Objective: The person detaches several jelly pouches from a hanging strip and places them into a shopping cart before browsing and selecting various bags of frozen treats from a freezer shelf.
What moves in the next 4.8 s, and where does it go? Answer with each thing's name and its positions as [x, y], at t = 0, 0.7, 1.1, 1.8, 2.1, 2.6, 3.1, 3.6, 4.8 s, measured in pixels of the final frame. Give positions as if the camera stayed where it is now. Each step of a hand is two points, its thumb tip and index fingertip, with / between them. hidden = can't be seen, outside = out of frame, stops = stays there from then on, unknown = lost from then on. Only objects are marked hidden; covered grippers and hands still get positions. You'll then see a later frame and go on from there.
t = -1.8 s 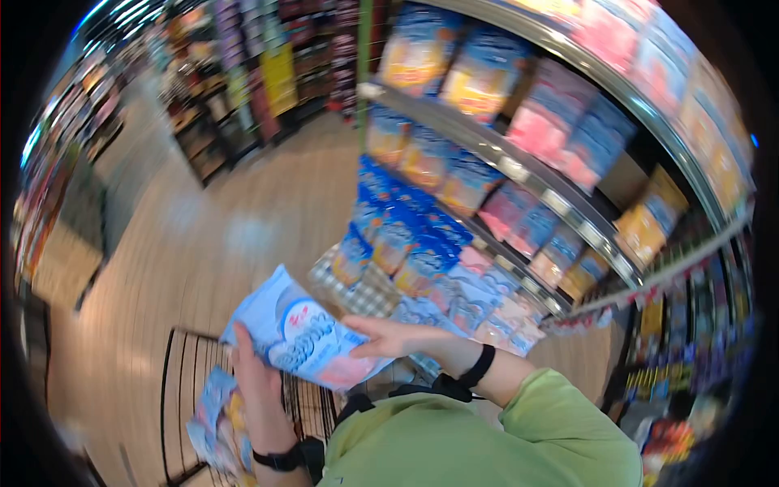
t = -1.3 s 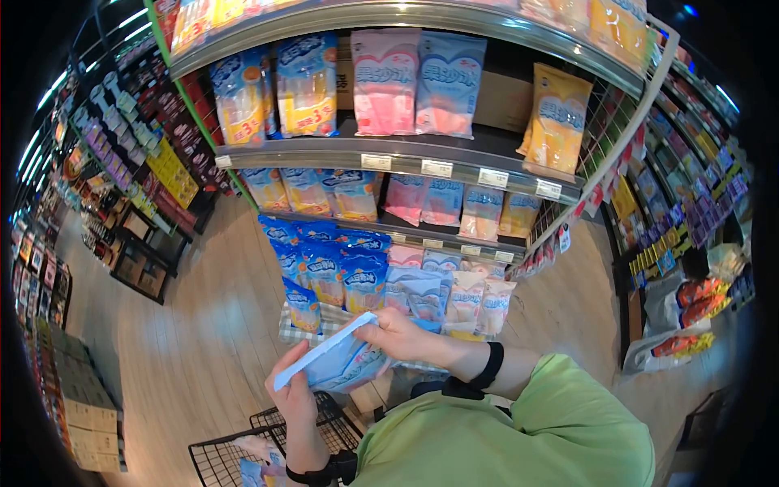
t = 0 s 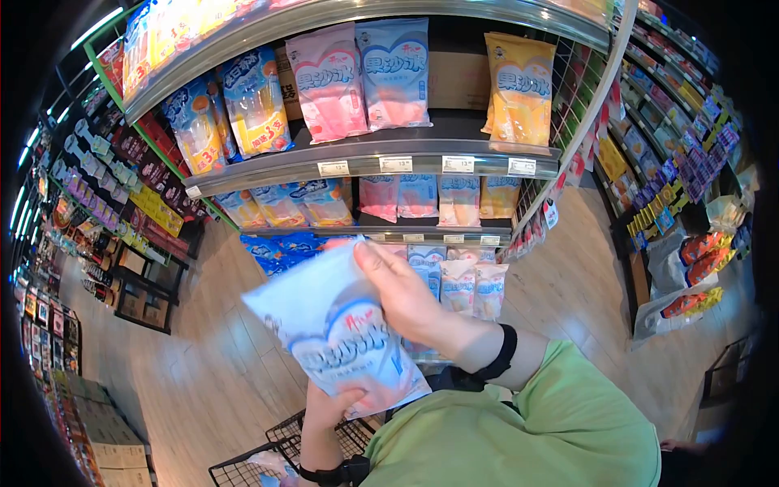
light blue ice pop bag: [338, 331] [383, 241] [394, 85] stops
light blue ice pop bag: outside outside outside outside outside outside outside outside [242, 417]
left hand: [365, 392]/[350, 357] [376, 267]/[374, 257] [398, 123]/[364, 91] [410, 137]/[382, 102] [389, 176]/[363, 139] [315, 450]/[296, 442] outside outside [246, 448]/[251, 429]
right hand: [359, 251]/[337, 258] [412, 274]/[399, 251] [417, 115]/[415, 104] [409, 116]/[416, 109] [417, 106]/[436, 90] [305, 377]/[300, 375] outside [277, 479]/[282, 479] [208, 385]/[214, 382]

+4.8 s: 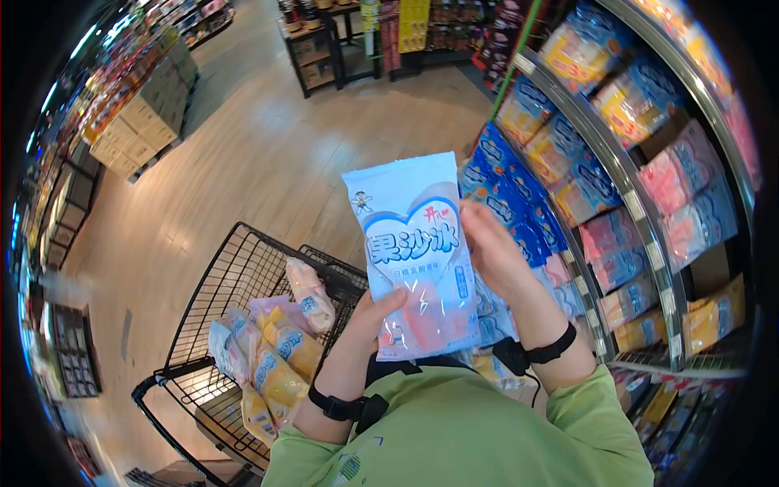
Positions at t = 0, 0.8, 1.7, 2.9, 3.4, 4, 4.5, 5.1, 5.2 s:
light blue ice pop bag: [414, 256] [555, 290] [604, 299] hidden hidden hidden hidden [617, 273] [617, 273]
left hand: [402, 292]/[406, 273] [546, 287]/[540, 281] [605, 272]/[600, 280] [598, 265]/[599, 257] [608, 245]/[607, 236] [608, 229]/[605, 226] [601, 237]/[601, 231] [596, 249]/[596, 246] [579, 258]/[578, 255]
right hand: [467, 211]/[453, 208] [580, 299]/[564, 285] [606, 318]/[597, 306] [620, 287]/[619, 286] [611, 272]/[612, 271] [603, 252]/[604, 251] [604, 256]/[604, 253] [602, 274]/[602, 269] [593, 287]/[593, 280]

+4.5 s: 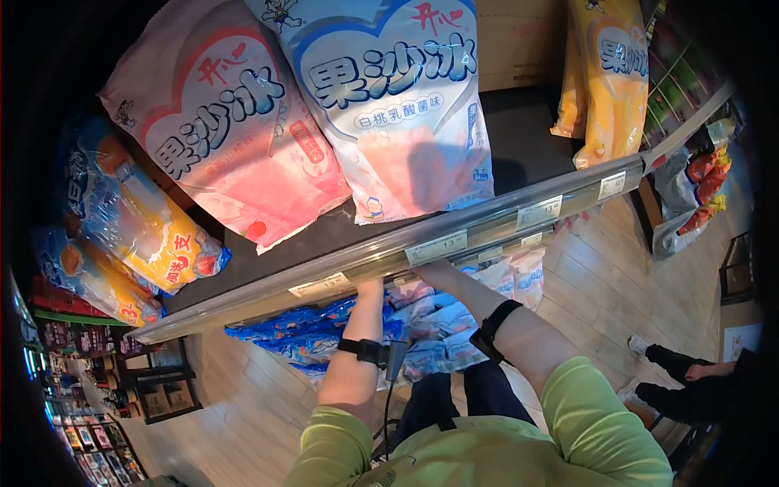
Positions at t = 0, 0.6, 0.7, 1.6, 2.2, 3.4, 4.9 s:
yellow ice pop bag: outside outside outside outside outside outside [623, 103]
left hand: [376, 250]/[368, 242] [392, 297]/[387, 284] [398, 338]/[394, 326] outside outside outside [676, 233]/[654, 167]
right hand: [405, 264]/[402, 250] [431, 288]/[424, 274] [448, 306]/[437, 295] outside outside outside [691, 200]/[681, 152]

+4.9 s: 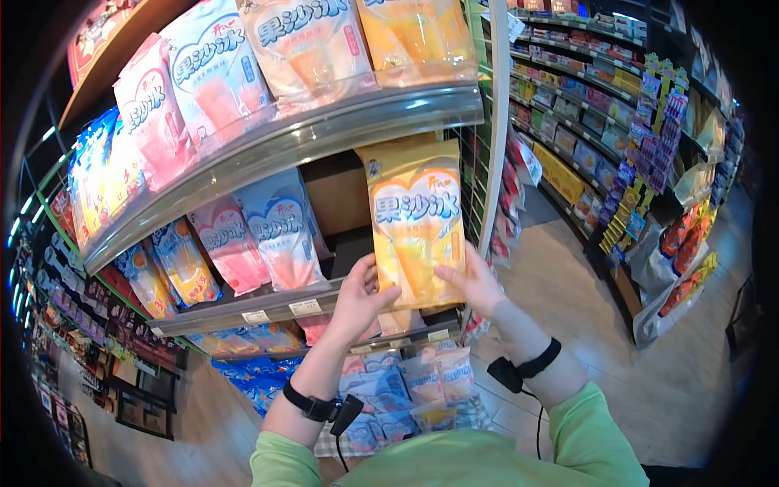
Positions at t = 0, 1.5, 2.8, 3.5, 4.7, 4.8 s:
yellow ice pop bag: [416, 219] [419, 192] hidden hidden [416, 198] [416, 198]
left hand: [403, 291]/[388, 255] [415, 219]/[389, 194] outside outside outside outside
right hand: [437, 269]/[442, 238] [440, 223]/[458, 198] outside outside outside outside

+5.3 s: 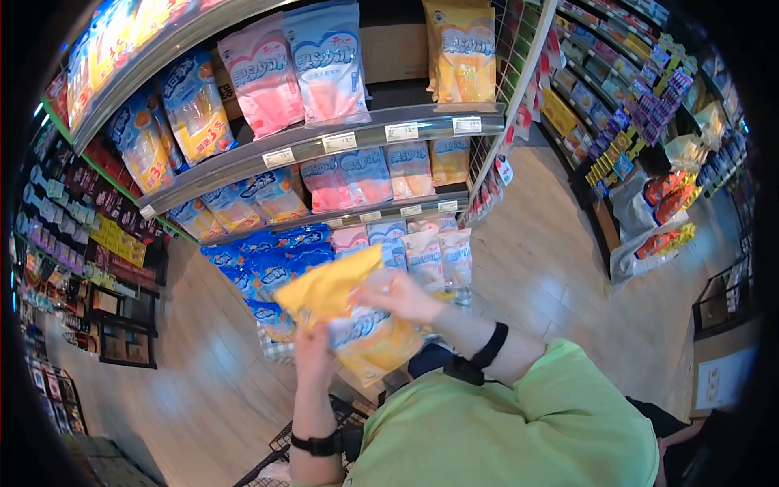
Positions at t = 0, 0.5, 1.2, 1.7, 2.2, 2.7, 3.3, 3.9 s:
yellow ice pop bag: [353, 317] [424, 227] [455, 177] [455, 174] [455, 172] [455, 169] [446, 168] [446, 168]
left hand: [320, 319]/[321, 305] [424, 266]/[421, 252] [441, 172]/[436, 170] [427, 172]/[423, 168] [431, 171]/[427, 168] [438, 161]/[434, 161] [327, 319]/[330, 320] outside
right hand: [360, 302]/[352, 290] [434, 238]/[429, 233] [465, 163]/[463, 155] [465, 176]/[467, 173] [464, 171]/[464, 166] [460, 178]/[462, 169] [357, 269]/[350, 269] [299, 474]/[296, 474]

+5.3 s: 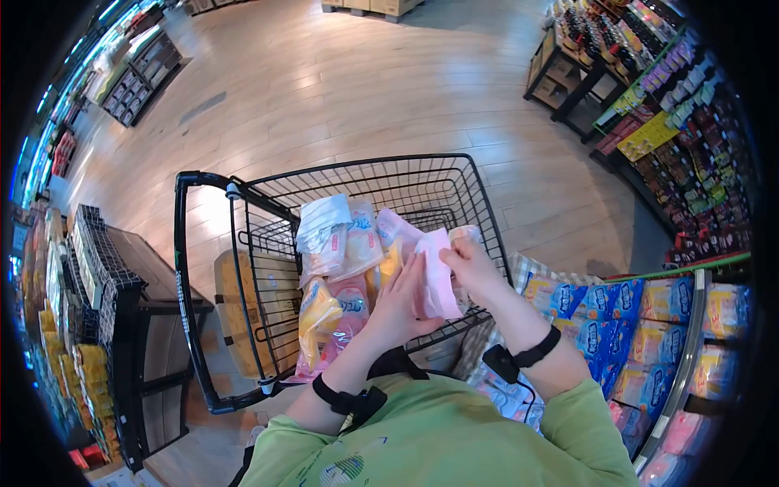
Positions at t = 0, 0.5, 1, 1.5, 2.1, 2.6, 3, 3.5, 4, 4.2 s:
pink ice pop bag: [436, 275] [541, 289] [595, 338] [621, 384] [615, 441] [633, 428] [690, 430] stops
left hand: [434, 319]/[420, 259] [522, 323]/[531, 285] [613, 380]/[614, 361] [645, 380]/[641, 385] [656, 430]/[651, 431] [630, 450]/[635, 438] [689, 430]/[695, 425] [687, 422]/[702, 407] [686, 428]/[696, 422] [686, 426]/[695, 420]
right hand: [441, 252]/[444, 264] [634, 318]/[616, 306] [618, 408]/[615, 376] [627, 447]/[631, 423] [606, 483]/[614, 468] [629, 463]/[635, 453] [681, 448]/[681, 449] [683, 452]/[680, 458] [678, 440]/[680, 456] [679, 434]/[678, 457]

